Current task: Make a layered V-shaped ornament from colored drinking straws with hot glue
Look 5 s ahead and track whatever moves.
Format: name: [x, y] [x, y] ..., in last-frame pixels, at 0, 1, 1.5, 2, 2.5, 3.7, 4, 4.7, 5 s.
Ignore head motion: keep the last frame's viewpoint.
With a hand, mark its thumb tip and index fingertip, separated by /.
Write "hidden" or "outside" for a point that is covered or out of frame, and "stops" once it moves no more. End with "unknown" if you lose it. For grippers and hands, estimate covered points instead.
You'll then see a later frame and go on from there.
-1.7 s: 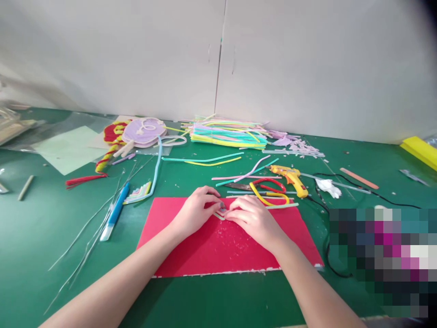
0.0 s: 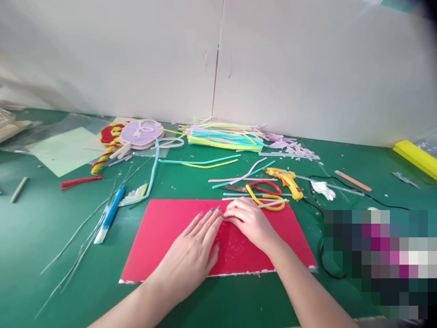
bent pale green straw: [260, 206] [263, 205] [263, 205] [262, 206] [248, 209] [250, 209] [250, 208] [249, 215] [241, 216]
left hand: [217, 244]/[226, 220] [216, 243]/[227, 220] [216, 243]/[228, 220] [216, 244]/[227, 221] [215, 243]/[226, 220] [205, 213]/[211, 209] [212, 204]/[214, 207] [211, 212]/[214, 215] [213, 211]/[212, 214]
right hand: [226, 216]/[224, 219] [231, 211]/[230, 213] [227, 212]/[227, 214] [228, 212]/[228, 213] [241, 202]/[238, 204] [239, 216]/[235, 210] [236, 212]/[233, 209] [251, 200]/[250, 202] [283, 179]/[294, 180]

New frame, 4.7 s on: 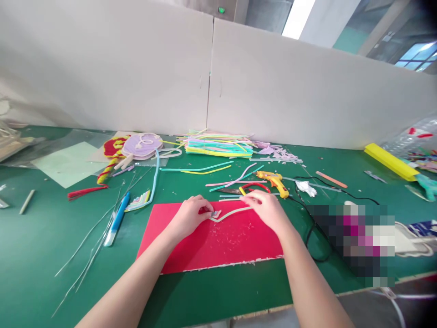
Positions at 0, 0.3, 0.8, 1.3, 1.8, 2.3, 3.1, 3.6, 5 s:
small layered V-shaped straw ornament: [216, 214] [214, 212] [211, 199] [208, 192] [210, 195] stops
yellow hot glue gun: [274, 180] [273, 180] [291, 166] [256, 185] [244, 188] [244, 187] [245, 188] [244, 188] [248, 186]
left hand: [210, 212]/[212, 214] [212, 210]/[211, 213] [209, 199]/[208, 202] [207, 194]/[206, 198] [207, 198]/[205, 203] stops
right hand: [244, 198]/[243, 201] [271, 180]/[281, 181] [284, 174]/[292, 173] [250, 194]/[257, 193] [245, 196]/[248, 194] [246, 197]/[248, 194] [248, 197]/[248, 193] [248, 197]/[248, 194] [251, 195]/[251, 192]

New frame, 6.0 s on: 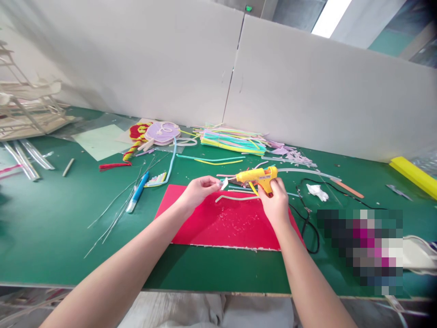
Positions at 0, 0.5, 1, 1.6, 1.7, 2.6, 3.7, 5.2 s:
small layered V-shaped straw ornament: [224, 184] [225, 185] [226, 186] [219, 190] [219, 191] [223, 204] [227, 202] [227, 203]
bent pale green straw: [242, 199] [242, 199] [242, 199] [243, 199] [243, 200] [256, 191] stops
yellow hot glue gun: [259, 177] [259, 177] [284, 175] [280, 183] stops
left hand: [221, 186]/[220, 188] [223, 186]/[221, 189] [224, 187]/[221, 189] [215, 189]/[216, 191] [216, 190]/[216, 192] [221, 198]/[224, 199] [231, 202]/[230, 203] [233, 201]/[233, 204]
right hand: [261, 186]/[261, 184] [262, 187]/[261, 184] [278, 182]/[286, 181] [242, 197]/[241, 195] [238, 200]/[238, 197] [252, 193]/[250, 194] [250, 199]/[248, 198] [249, 195]/[247, 194]

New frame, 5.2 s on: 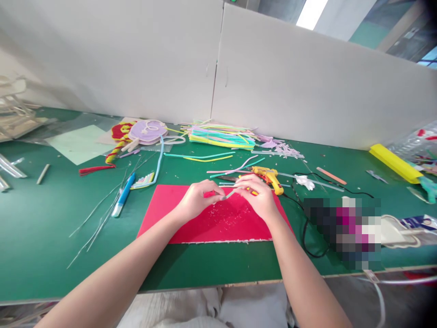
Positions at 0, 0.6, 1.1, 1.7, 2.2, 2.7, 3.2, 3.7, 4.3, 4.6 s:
small layered V-shaped straw ornament: [220, 200] [220, 200] [220, 200] [220, 200] [212, 191] stops
left hand: [222, 197]/[223, 200] [225, 203]/[223, 206] [212, 192]/[211, 193] [214, 188]/[213, 193] [212, 194]/[212, 196] [212, 198]/[213, 200] [211, 197]/[212, 201] [212, 199]/[209, 201] [202, 198]/[206, 199] [204, 197]/[207, 199]
right hand: [237, 190]/[235, 190] [231, 203]/[230, 200] [231, 204]/[228, 203] [229, 197]/[226, 200] [227, 199]/[223, 203] [222, 202]/[217, 205] stops

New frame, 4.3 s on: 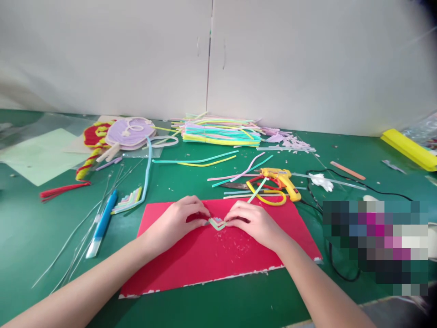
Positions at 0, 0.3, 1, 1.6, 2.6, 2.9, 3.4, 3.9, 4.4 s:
left hand: [206, 218]/[210, 219] [208, 217]/[211, 219] [209, 222]/[212, 224] [208, 223]/[213, 221] [206, 218]/[210, 221] [206, 218]/[210, 221] [205, 217]/[211, 216] [206, 213]/[206, 217] [196, 216]/[197, 217]

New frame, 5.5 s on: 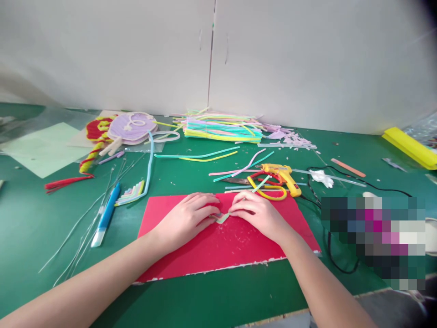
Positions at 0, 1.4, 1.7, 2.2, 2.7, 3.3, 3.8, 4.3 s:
small layered V-shaped straw ornament: [222, 218] [224, 187] [220, 191] [205, 183] [198, 179] [198, 179] [190, 173] [192, 182]
bent pale green straw: [249, 196] [255, 188] [255, 186] [245, 174] [249, 162] [243, 165] [241, 170] [235, 177]
scissors with red and yellow handles: [259, 185] [259, 185] [259, 185] [259, 185] [261, 184] [269, 176] [294, 179] hidden
red rectangular work mat: [222, 232] [222, 232] [222, 232] [222, 232] [223, 229] [227, 225] [229, 223] [223, 229]
left hand: [215, 218]/[220, 217] [229, 190]/[228, 189] [226, 192]/[223, 196] [212, 185]/[211, 187] [205, 180]/[205, 178] [203, 182]/[204, 180] [198, 175]/[197, 177] [198, 184]/[196, 187]
right hand: [234, 211]/[228, 214] [247, 189]/[240, 193] [240, 195]/[234, 196] [289, 176]/[285, 177] [268, 191]/[263, 181] [271, 187]/[268, 176] [278, 174]/[283, 187] unknown

